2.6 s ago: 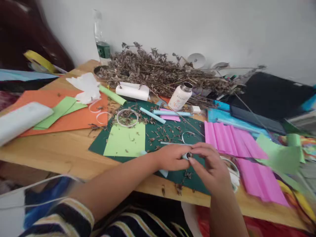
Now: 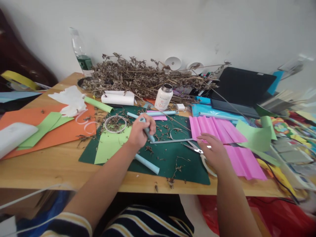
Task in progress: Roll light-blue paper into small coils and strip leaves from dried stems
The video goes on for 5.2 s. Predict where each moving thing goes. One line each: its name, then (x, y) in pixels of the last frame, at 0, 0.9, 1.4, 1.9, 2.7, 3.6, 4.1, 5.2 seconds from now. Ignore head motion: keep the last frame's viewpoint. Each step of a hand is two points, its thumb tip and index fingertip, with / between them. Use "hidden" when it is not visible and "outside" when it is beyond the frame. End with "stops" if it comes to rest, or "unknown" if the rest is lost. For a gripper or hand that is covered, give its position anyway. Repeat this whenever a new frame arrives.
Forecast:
light-blue paper tube: (148, 130) (162, 146) (171, 151) (174, 152) hidden (177, 151) (172, 141) (151, 134)
long translucent glue stick: (175, 140) (230, 109) (241, 129) (209, 131) (199, 137) (204, 128) hidden (163, 139)
left hand: (151, 126)/(149, 127) (170, 151)/(165, 151) (177, 157)/(175, 157) (179, 158)/(182, 156) (180, 157)/(183, 158) (180, 156)/(181, 157) (177, 142)/(176, 144) (146, 120)/(149, 124)
right hand: (198, 141)/(196, 139) (224, 110)/(218, 114) (256, 126)/(221, 138) (208, 138)/(193, 151) (193, 145)/(184, 155) (199, 136)/(187, 146) unknown

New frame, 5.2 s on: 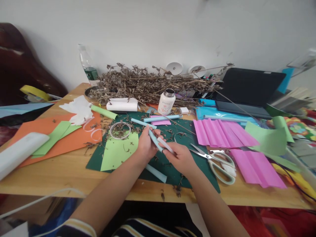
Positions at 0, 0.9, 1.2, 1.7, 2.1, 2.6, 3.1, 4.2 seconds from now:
light-blue paper tube: (155, 140) (179, 156) (179, 163) (179, 163) (178, 162) (177, 160) (179, 161) (182, 163)
long translucent glue stick: (167, 146) (269, 151) (265, 152) (196, 138) (193, 128) (213, 146) (212, 141) (212, 141)
left hand: (149, 126)/(153, 131) (189, 161)/(183, 158) (189, 167)/(184, 166) (187, 165)/(192, 161) unknown
right hand: (164, 152)/(157, 148) (298, 149)/(256, 164) (289, 154)/(245, 173) (185, 154)/(179, 155) (189, 142)/(184, 135) (212, 149)/(200, 163) (209, 145)/(200, 159) (212, 143)/(202, 156)

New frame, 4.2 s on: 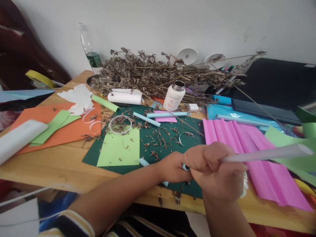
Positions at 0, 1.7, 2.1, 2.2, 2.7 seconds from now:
light-blue paper tube: (185, 167) (183, 169) (181, 176) (181, 178) (183, 180)
long translucent glue stick: (237, 158) hidden hidden hidden (210, 198)
left hand: (195, 175)/(197, 172) (192, 178)/(185, 179) (189, 185)/(181, 184) (191, 188)/(181, 185) (193, 188)/(183, 187)

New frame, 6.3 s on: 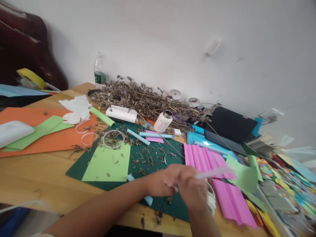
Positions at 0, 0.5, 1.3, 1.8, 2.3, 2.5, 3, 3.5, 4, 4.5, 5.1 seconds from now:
light-blue paper tube: hidden hidden (144, 157) (141, 155) (141, 154) (141, 156) (143, 154) (143, 154) (145, 150) (159, 144) (167, 171)
long translucent glue stick: (205, 174) (200, 182) (170, 161) (166, 159) (166, 159) (166, 159) (166, 159) (166, 159) (165, 157) (227, 161) (180, 168)
right hand: (194, 178)/(183, 186) (193, 182)/(184, 191) (160, 157)/(160, 150) (148, 168)/(143, 160) (146, 168)/(139, 164) (145, 170)/(140, 165) (146, 169)/(141, 164) (161, 162)/(161, 155) (160, 157)/(162, 156) (224, 158)/(222, 155) (173, 171)/(170, 168)

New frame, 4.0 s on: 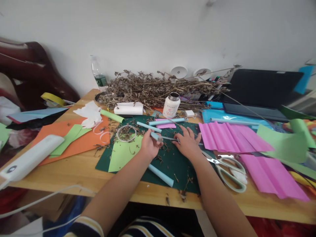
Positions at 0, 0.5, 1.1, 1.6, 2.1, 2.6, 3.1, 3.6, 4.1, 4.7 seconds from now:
light-blue paper tube: (157, 137) (169, 129) (181, 153) (178, 161) (180, 157) (181, 158) (183, 164) (184, 161) (171, 144) (161, 144)
long translucent glue stick: (179, 140) (248, 130) (189, 147) (283, 139) (240, 133) (230, 132) (220, 134) (228, 149) (277, 156) (203, 156)
left hand: (151, 129)/(155, 132) (163, 129)/(162, 135) (186, 156)/(187, 151) (182, 153)/(179, 165) (177, 147)/(180, 164) (179, 148)/(180, 165) (185, 156)/(181, 168) (182, 152)/(179, 166) (170, 134)/(174, 140) (164, 130)/(164, 130)
right hand: (175, 141)/(176, 140) (246, 127)/(242, 125) (187, 152)/(183, 149) (285, 139)/(248, 153) (240, 136)/(219, 151) (228, 137)/(214, 152) (212, 151)/(198, 160) (230, 154)/(210, 163) (294, 159)/(259, 159) (212, 165)/(205, 156)

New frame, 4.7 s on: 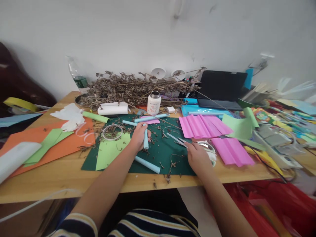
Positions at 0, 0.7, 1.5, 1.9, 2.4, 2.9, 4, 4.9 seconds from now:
light-blue paper tube: (146, 138) (150, 142) (159, 135) (178, 131) (167, 141) (165, 139) (163, 152) (164, 152)
long translucent glue stick: (182, 144) (172, 151) stops
small dried leaf sprig: (167, 178) (167, 178) (167, 178) (167, 178) (167, 178) (167, 178) (169, 155) (175, 150)
left hand: (147, 125)/(147, 125) (148, 128)/(153, 130) (146, 127)/(149, 130) (159, 140)/(159, 144) (168, 149)/(168, 138) (164, 143)/(165, 141) (168, 153)/(169, 155) (171, 152)/(174, 152)
right hand: (189, 150)/(184, 144) (162, 153)/(161, 141) (158, 139)/(154, 132) (178, 131)/(176, 127) (165, 147)/(164, 138) (172, 183)/(173, 170) (171, 157)/(170, 157) (179, 151)/(176, 150)

